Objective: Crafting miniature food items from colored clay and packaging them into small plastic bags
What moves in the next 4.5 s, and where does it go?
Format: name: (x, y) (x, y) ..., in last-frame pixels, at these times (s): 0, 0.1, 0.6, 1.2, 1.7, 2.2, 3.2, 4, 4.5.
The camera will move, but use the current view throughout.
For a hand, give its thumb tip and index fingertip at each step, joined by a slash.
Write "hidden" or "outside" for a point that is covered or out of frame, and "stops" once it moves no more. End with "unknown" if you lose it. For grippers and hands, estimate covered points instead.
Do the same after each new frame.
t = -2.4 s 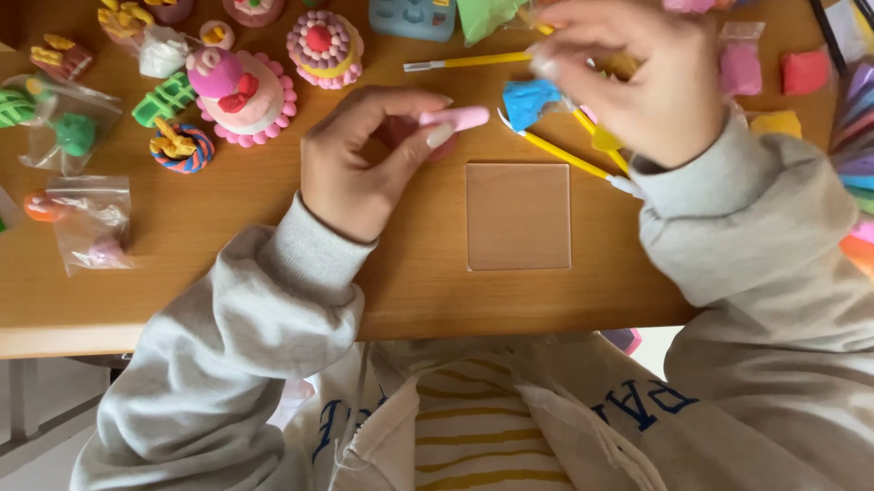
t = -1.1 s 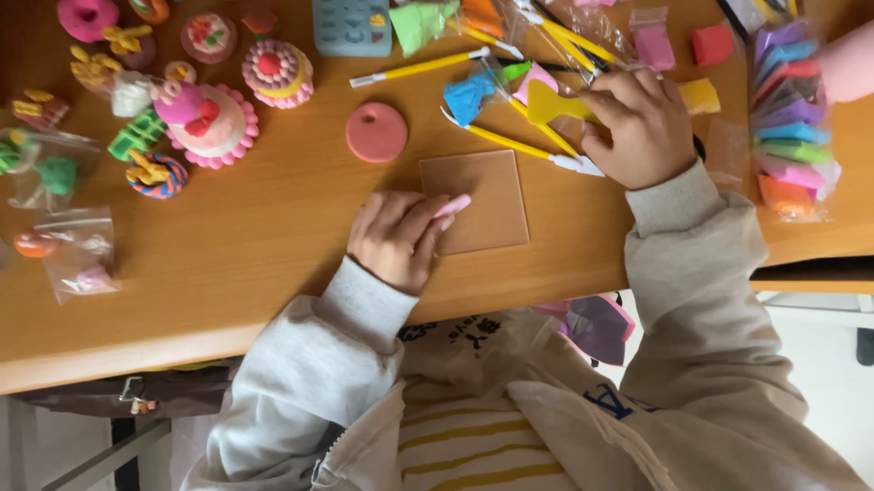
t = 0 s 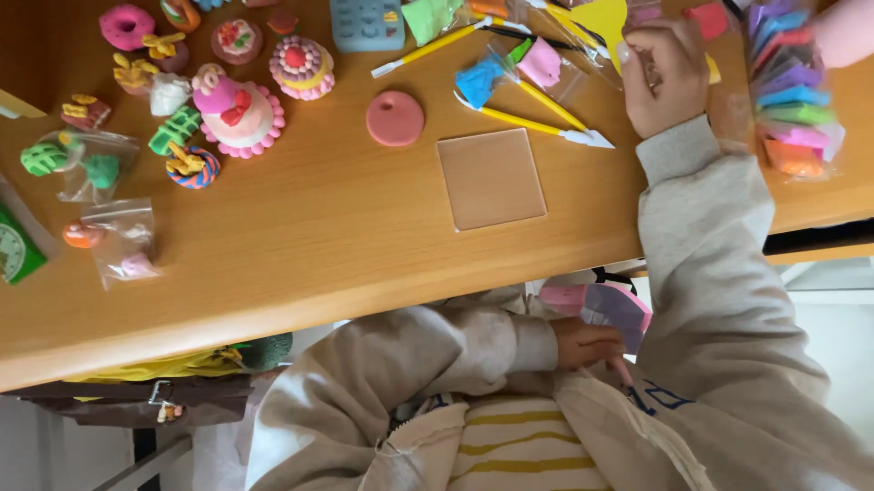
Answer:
light pink clay roll: (621, 370) (622, 366) (661, 370) (634, 361) (530, 385) (499, 169) (475, 138) (458, 149) (470, 149)
yellow plastic spatula: (606, 27) (610, 25) (633, 23) (645, 27) (665, 28) (617, 6) (536, 111) (487, 120) (561, 62)
left hand: (624, 346)/(612, 363) (624, 342)/(614, 361) (659, 327)/(656, 365) (644, 337)/(631, 368) (548, 362)/(531, 393) (480, 162)/(485, 174) (472, 151)/(468, 141) (466, 157)/(455, 145) (475, 151)/(467, 128)
right hand: (627, 41)/(627, 42) (631, 40)/(631, 40) (648, 36)/(646, 38) (659, 40)/(659, 43) (679, 40)/(676, 35) (623, 41)/(622, 40) (509, 99)/(521, 122) (454, 107)/(468, 128) (551, 22)/(554, 62)

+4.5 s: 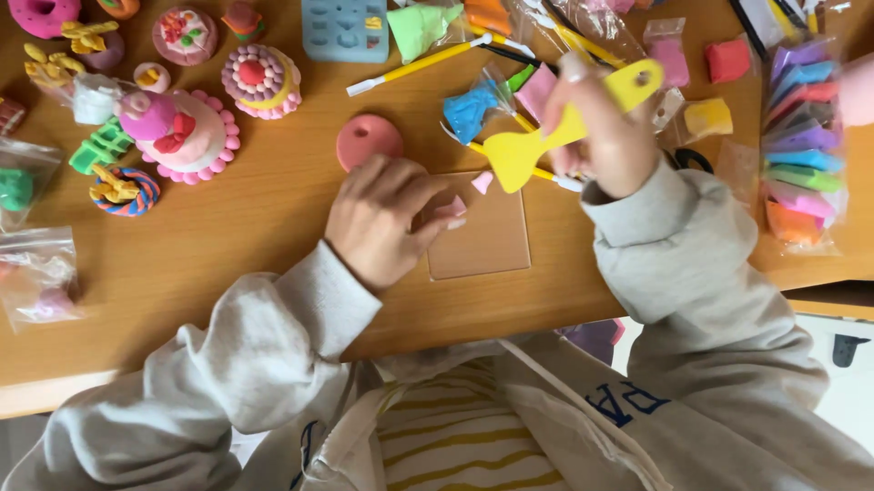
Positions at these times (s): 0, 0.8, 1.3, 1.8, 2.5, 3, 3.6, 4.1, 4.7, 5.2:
light pink clay roll: (452, 207) (474, 227) (495, 246) (455, 234) (462, 223) (554, 155) (531, 188) (548, 168) (530, 165) hidden
yellow plastic spatula: (563, 130) (598, 152) (569, 118) stops
small zip bag with pale pink clay: (40, 278) (40, 278) (40, 278) (40, 278) (342, 246) (504, 173) (476, 210) (486, 186) (486, 204) (470, 182)
left hand: (457, 210)/(450, 184) (444, 200)/(454, 164) (488, 238)/(503, 245) (87, 251)/outside (326, 266)/(306, 228) (506, 200)/(472, 139) (466, 201)/(459, 211) (505, 203)/(483, 129) (519, 234)/(510, 176) (500, 212)/(471, 142)
right hand: (556, 84)/(555, 128) (567, 112)/(587, 129) (504, 245)/(490, 196) (448, 219)/(439, 220) (467, 219)/(432, 232) (512, 176)/(529, 188) (486, 208)/(497, 218) (493, 184)/(515, 196) (523, 166)/(511, 126) (492, 205)/(520, 151)

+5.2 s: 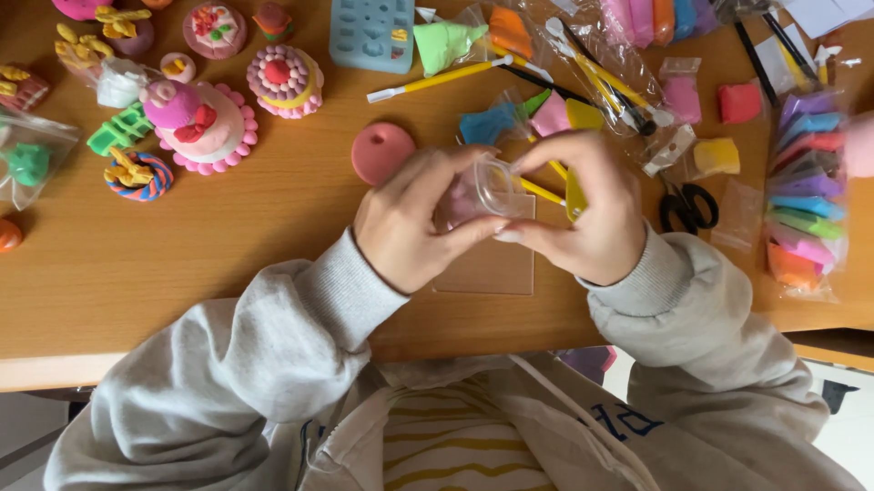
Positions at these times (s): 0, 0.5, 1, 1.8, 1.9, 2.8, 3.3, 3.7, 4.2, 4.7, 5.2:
small light pink clay piece: hidden hidden hidden hidden (458, 235) hidden hidden hidden hidden hidden (458, 181)
small zip bag with pale pink clay: (482, 194) (476, 210) (474, 229) (255, 224) stops
left hand: (507, 225)/(485, 154) (467, 175)/(461, 183) (482, 196)/(477, 198) (367, 202)/(384, 153) (407, 145)/(518, 152) (392, 66)/(525, 50) (386, 65)/(527, 37) (385, 65)/(524, 42) (385, 63)/(524, 44) (373, 57)/(517, 31) (369, 55)/(515, 30)
right hand: (500, 218)/(532, 167) (505, 209)/(517, 210) (494, 231)/(503, 228) (465, 233)/(461, 227) (458, 242)/(450, 235) (475, 221)/(445, 171) (472, 246)/(433, 206) (486, 225)/(451, 178) (476, 236)/(446, 191) (480, 252)/(444, 216) (499, 234)/(466, 194)

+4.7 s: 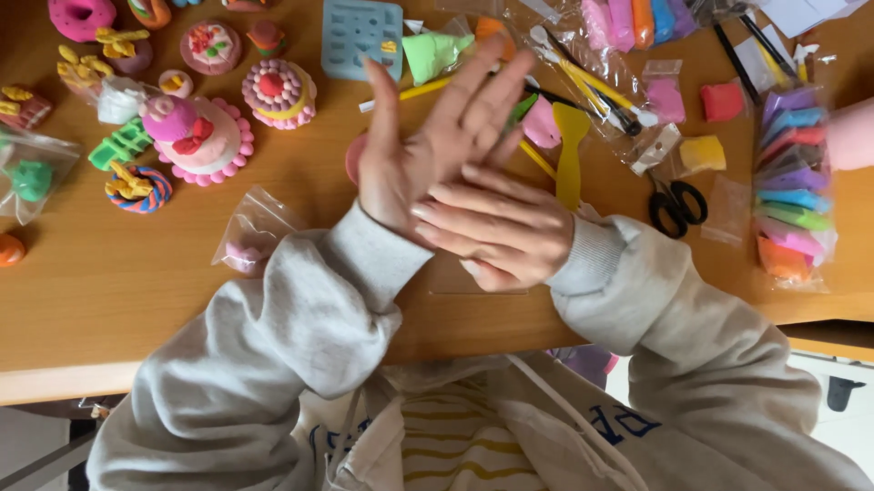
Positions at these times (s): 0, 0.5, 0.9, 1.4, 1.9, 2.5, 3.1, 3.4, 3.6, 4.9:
small light pink clay piece: hidden (451, 184) (454, 182) (458, 180) (462, 178) (455, 190) (538, 175) (589, 166) (687, 120) (545, 159)
left hand: (366, 67)/(504, 39) (363, 65)/(502, 38) (373, 72)/(509, 49) (376, 71)/(507, 44) (385, 73)/(516, 52) (372, 75)/(507, 48) (405, 94)/(513, 71) (438, 133)/(517, 137) (562, 376)/(573, 381) (412, 324)/(436, 299)
right hand: (476, 251)/(440, 218) (493, 232)/(460, 195) (475, 252)/(437, 209) (488, 265)/(453, 200) (490, 259)/(467, 188) (487, 281)/(463, 204) (462, 255)/(457, 207) (576, 169)/(567, 149) (670, 121)/(679, 102) (520, 158)/(523, 150)

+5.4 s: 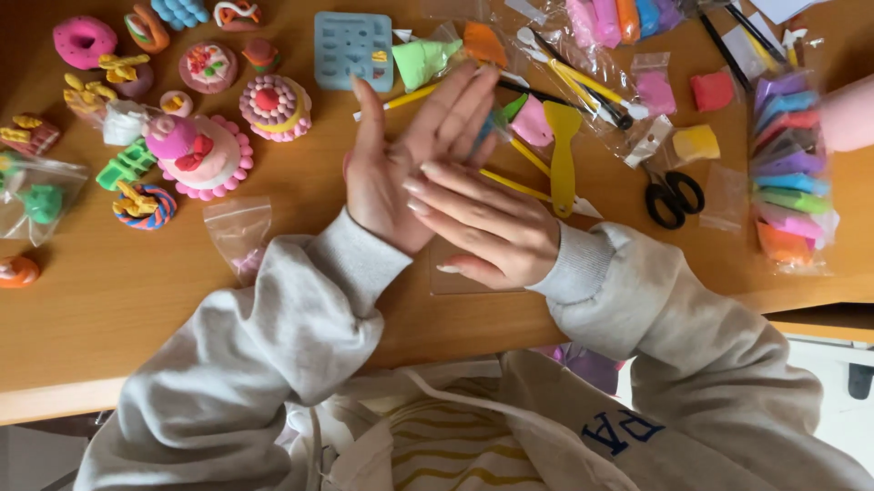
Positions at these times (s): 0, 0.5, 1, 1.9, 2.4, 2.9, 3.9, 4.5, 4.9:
small light pink clay piece: hidden hidden hidden (357, 132) (372, 163) (458, 232) hidden (482, 238) (476, 240)
clear square acrylic plate: (472, 254) (472, 254) (472, 254) (472, 254) (489, 244) (641, 118) (526, 123) (486, 215) (484, 222)
left hand: (362, 88)/(481, 69) (352, 88)/(476, 74) (364, 98)/(485, 84) (333, 99)/(368, 141) (388, 164)/(381, 154) (470, 236)/(465, 225) (483, 221)/(484, 222) (440, 166)/(441, 142) (446, 174)/(449, 155)
right hand: (436, 254)/(425, 191) (448, 247)/(437, 170) (439, 262)/(419, 186) (478, 318)/(443, 232) (480, 293)/(452, 223) (723, 112)/(627, 69) (548, 156)/(515, 86) (469, 280)/(456, 219) (470, 284)/(452, 228)

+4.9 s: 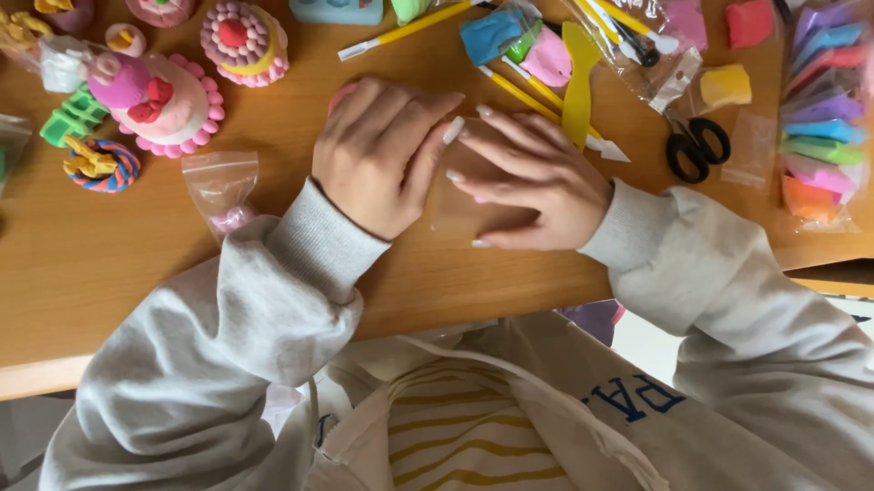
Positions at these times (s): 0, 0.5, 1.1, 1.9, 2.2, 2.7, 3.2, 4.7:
small light pink clay piece: (482, 198) (485, 191) (489, 182) (482, 177) (488, 175) (492, 173) (439, 104) (339, 84)
clear square acrylic plate: (492, 177) (492, 188) (530, 140) (506, 196) (598, 120) (603, 97) (486, 187) (461, 186)
left hand: (452, 120)/(455, 97) (450, 126)/(459, 110) (442, 112)/(454, 94) (442, 120)/(457, 88) (490, 174)/(484, 120) (488, 171)/(496, 155) (427, 109)/(453, 97) (166, 25)/(191, 44)
right hand: (475, 246)/(456, 185) (478, 255)/(454, 196) (506, 213)/(496, 141) (489, 256)/(467, 201) (574, 213)/(584, 120) (587, 175)/(602, 77) (474, 257)/(452, 174) (334, 85)/(343, 80)

